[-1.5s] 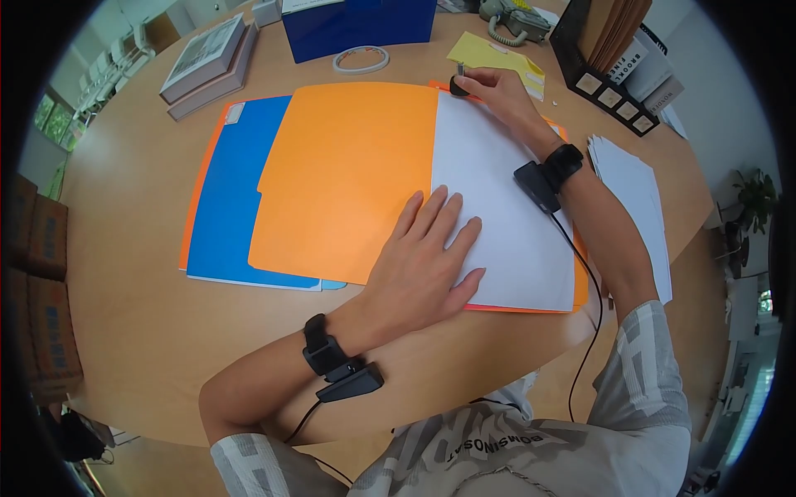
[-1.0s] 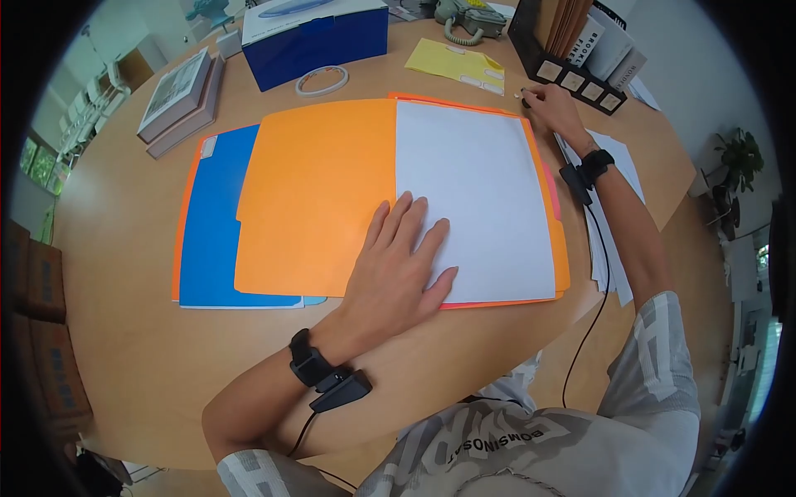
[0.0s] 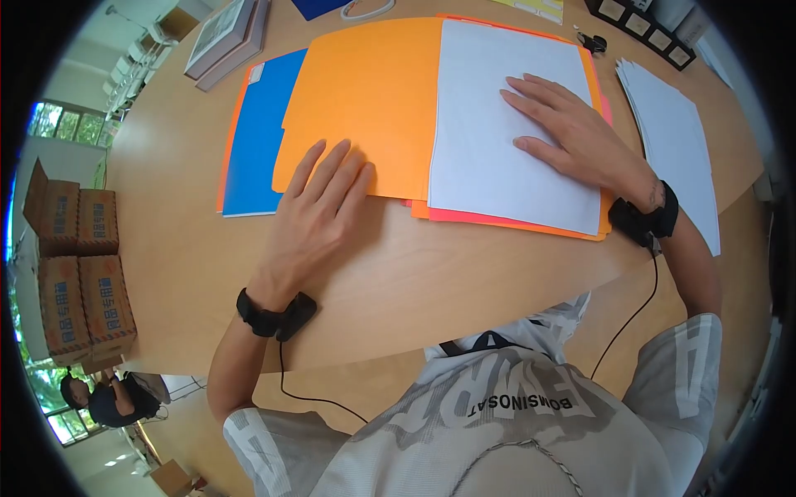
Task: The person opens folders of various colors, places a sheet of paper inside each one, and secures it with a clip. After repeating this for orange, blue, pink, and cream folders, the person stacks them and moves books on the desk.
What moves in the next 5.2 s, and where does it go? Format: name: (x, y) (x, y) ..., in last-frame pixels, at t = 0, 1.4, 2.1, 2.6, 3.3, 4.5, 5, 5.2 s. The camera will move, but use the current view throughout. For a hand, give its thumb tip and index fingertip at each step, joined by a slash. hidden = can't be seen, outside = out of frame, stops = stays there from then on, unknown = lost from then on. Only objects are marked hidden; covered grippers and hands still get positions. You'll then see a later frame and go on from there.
orange file folder: (420, 114) (471, 111) (294, 126) (289, 120) (493, 141) (418, 114) (320, 116) (353, 102)
left hand: (344, 193)/(366, 166) (387, 105)/(369, 109) (238, 151)/(234, 148) (222, 143)/(221, 139) (413, 135)/(392, 149) (327, 109)/(329, 117) (253, 139)/(237, 126) (342, 110)/(328, 81)

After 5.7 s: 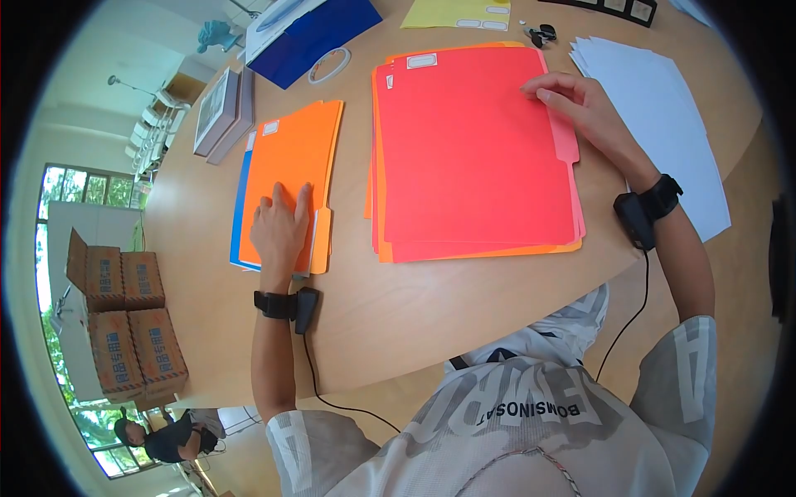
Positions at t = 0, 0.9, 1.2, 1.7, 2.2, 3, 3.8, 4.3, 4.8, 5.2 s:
orange file folder: (291, 178) (258, 200) stops
small black stapler: (542, 34) (542, 34) (542, 34) (542, 34) (542, 34) (542, 34) (542, 34) (542, 34) (542, 34) (503, 9)
pink-red folder with middle tab: (473, 152) (490, 144) (441, 141) (422, 153) (365, 150) stops
white sheet of paper: hidden hidden hidden (665, 135) (659, 131) (663, 136) (472, 157) (480, 154) stops
left hand: (307, 189)/(279, 189) (492, 220)/(482, 179) (356, 151)/(362, 160) (367, 247)/(354, 265) (417, 190)/(399, 190) (413, 177)/(396, 182) (387, 156)/(386, 153) (418, 185)/(411, 157) (420, 188)/(415, 160) (419, 189)/(413, 163)
right hand: (539, 94)/(527, 94) (571, 61)/(554, 58) (555, 78)/(552, 49) (533, 128)/(523, 95) (645, 154)/(659, 154) (646, 95)/(654, 99) (425, 113)/(443, 91) (466, 156)/(444, 111) (513, 20)/(524, 4) (485, 3)/(496, 9)

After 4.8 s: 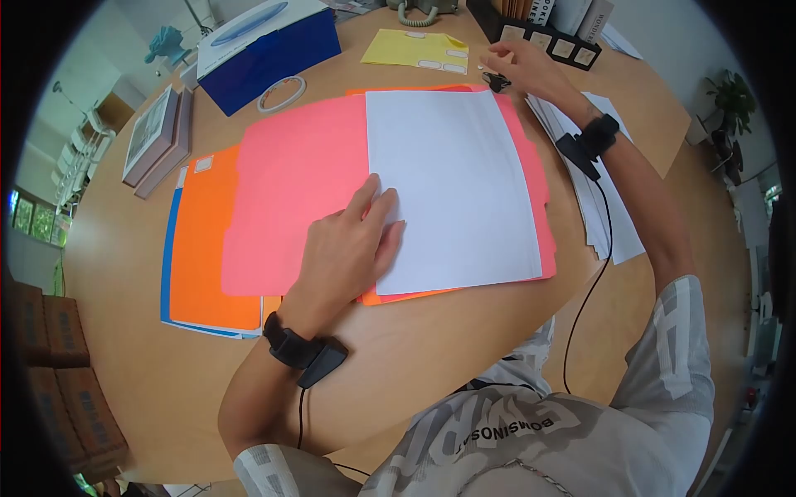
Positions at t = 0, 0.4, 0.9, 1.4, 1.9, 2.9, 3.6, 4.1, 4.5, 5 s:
small black stapler: (498, 82) (471, 54) (384, 84) (405, 73) (492, 74) stops
pink-red folder with middle tab: (348, 180) (348, 180) (348, 180) (348, 180) (348, 180) (345, 203) (446, 189) (446, 189) (446, 189) (437, 194)
left hand: (393, 228)/(388, 199) (392, 229)/(387, 202) (391, 228)/(384, 203) (392, 231)/(386, 205) (390, 229)/(386, 205) (258, 278)/(272, 243) (369, 240)/(373, 199) (383, 258)/(381, 209) (383, 258)/(381, 211) (342, 217)/(325, 214)
right hand: (482, 66)/(490, 52) (459, 47)/(462, 54) (369, 78)/(381, 82) (397, 65)/(406, 69) (479, 70)/(491, 66) (440, 155)/(419, 132) (539, 77)/(533, 76) (448, 72)/(426, 59) (442, 91)/(400, 76) (482, 160)/(441, 140)

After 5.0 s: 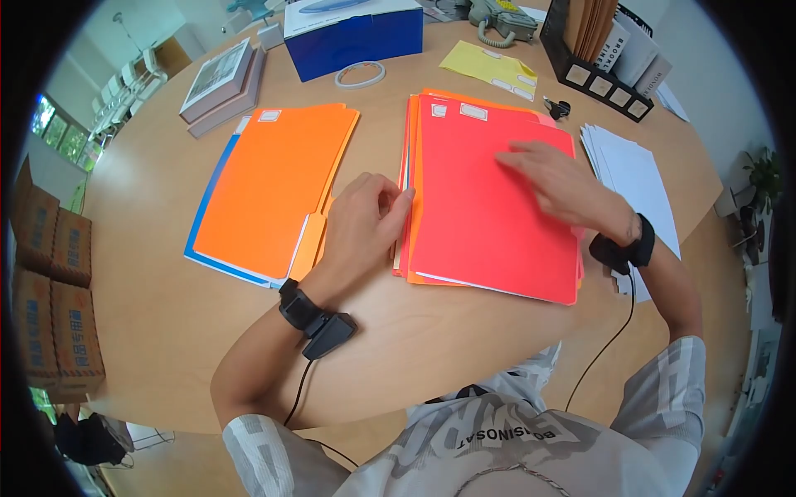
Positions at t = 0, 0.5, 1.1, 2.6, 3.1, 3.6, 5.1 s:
pink-red folder with middle tab: (495, 199) (392, 191) (262, 187) stops
pink-red folder with top tab: hidden (546, 222) (546, 222) (385, 173) (404, 180) stops
white sheet of paper: hidden hidden (634, 207) (634, 207) (634, 207) (642, 220) (496, 193)
left hand: (409, 197)/(391, 190) (319, 155)/(311, 151) (215, 197)/(209, 177) (330, 223)/(342, 249) (447, 233)/(433, 244) (438, 222)/(429, 235) (451, 244)/(451, 203)
right hand: (539, 178)/(507, 152) (541, 172)/(522, 136) (590, 187)/(579, 177) (556, 250)/(543, 221) (632, 244)/(633, 219) (657, 292)/(659, 276) (496, 236)/(494, 188)

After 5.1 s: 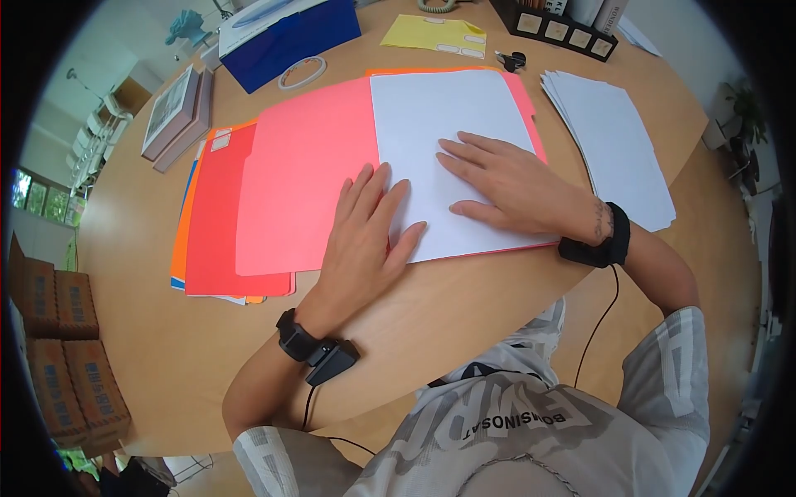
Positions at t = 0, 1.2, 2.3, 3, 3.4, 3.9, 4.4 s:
small black stapler: (512, 61) (398, 51) (451, 39) (514, 62) stops
pink-red folder with top tab: (361, 162) (361, 162) (361, 162) (361, 162) (357, 174) (460, 138) (471, 157)
right hand: (460, 207)/(450, 157) (392, 44)/(398, 49) (438, 40)/(452, 39) (463, 151)/(446, 116) (462, 151)/(447, 114) (490, 129)/(476, 102) (530, 49)/(518, 42)

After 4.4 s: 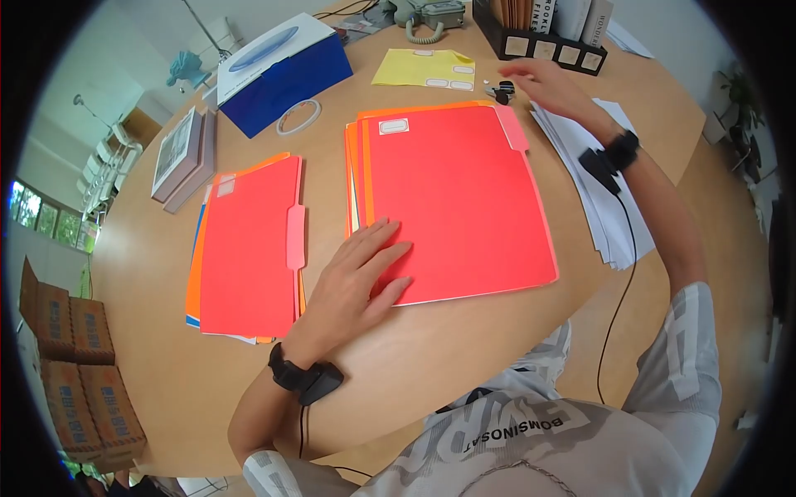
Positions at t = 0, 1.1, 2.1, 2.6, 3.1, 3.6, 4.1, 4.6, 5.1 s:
pink-red folder with top tab: (458, 203) (434, 206) (253, 252) (288, 248) stops
orange file folder: hidden hidden (446, 204) (446, 204) (442, 201) (364, 196) (403, 201) stops
left hand: (402, 281)/(406, 245) (363, 245)/(352, 231) (193, 251)/(192, 244) (440, 292)/(438, 235) (448, 253)/(443, 236) (272, 274)/(287, 293) (379, 269)/(371, 275) stops
right hand: (515, 78)/(503, 71) (478, 144)/(431, 129) (526, 160)/(510, 152) (523, 163)/(506, 153) (536, 193)/(525, 157) (526, 216)/(512, 177) (596, 207)/(599, 180) (605, 216)/(606, 195) (623, 194)/(627, 191)

